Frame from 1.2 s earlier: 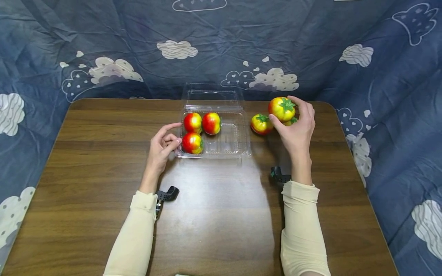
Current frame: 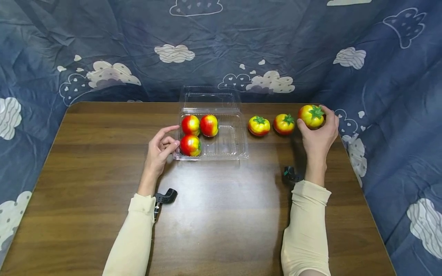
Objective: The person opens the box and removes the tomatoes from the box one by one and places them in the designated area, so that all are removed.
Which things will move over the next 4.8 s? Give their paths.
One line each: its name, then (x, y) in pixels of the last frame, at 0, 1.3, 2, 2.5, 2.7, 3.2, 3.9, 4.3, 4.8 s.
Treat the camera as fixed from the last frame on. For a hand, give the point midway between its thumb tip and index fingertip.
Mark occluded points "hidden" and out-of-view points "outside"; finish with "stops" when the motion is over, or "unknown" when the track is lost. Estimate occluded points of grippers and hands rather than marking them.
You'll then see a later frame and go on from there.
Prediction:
red and yellow tomato: (311, 117) (310, 127) (306, 129) stops
right hand: (313, 113) (314, 125) (317, 118) (298, 110) (290, 110) (263, 113) (239, 119) (228, 122) (217, 124)

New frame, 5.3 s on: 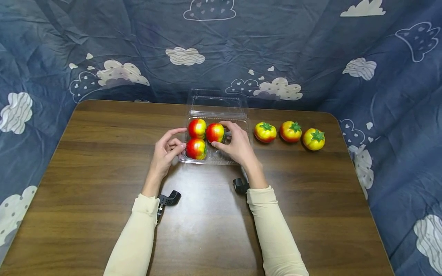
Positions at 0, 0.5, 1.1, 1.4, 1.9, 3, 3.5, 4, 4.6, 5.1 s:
red and yellow tomato: (215, 133) (219, 131) (224, 126) (227, 127) (237, 129) (279, 140) (269, 153) stops
right hand: (222, 133) (225, 131) (229, 126) (231, 127) (241, 129) (280, 137) (273, 153) (273, 154) (275, 142) (253, 140)

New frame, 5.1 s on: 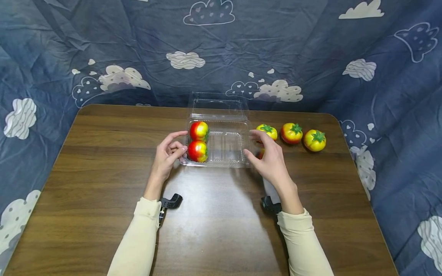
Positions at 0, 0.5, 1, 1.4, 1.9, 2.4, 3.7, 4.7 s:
red and yellow tomato: (198, 151) (198, 151) (198, 151) (198, 151) (198, 150) (198, 151) (207, 149) (277, 151)
right hand: (254, 142) (242, 139) (229, 133) (216, 140) (208, 150) (206, 150) (208, 146) (279, 146)

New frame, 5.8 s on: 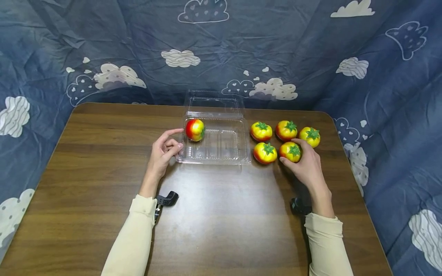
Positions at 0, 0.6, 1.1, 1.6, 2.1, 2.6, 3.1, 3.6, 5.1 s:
right hand: (293, 149) (292, 150) (293, 148) (286, 141) (269, 134) (240, 127) (223, 124) (209, 126) (200, 129)

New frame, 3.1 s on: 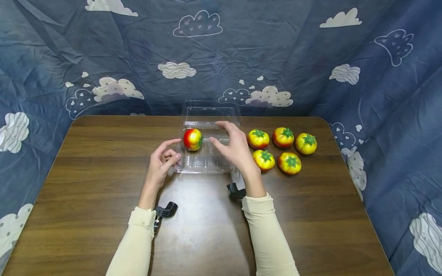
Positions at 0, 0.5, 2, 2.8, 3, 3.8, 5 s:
red and yellow tomato: (193, 139) (193, 139) (192, 139) (199, 139) (200, 139) (238, 142) (323, 151)
right hand: (219, 132) (206, 135) (197, 138) (202, 137) (202, 138) (239, 139) (325, 147)

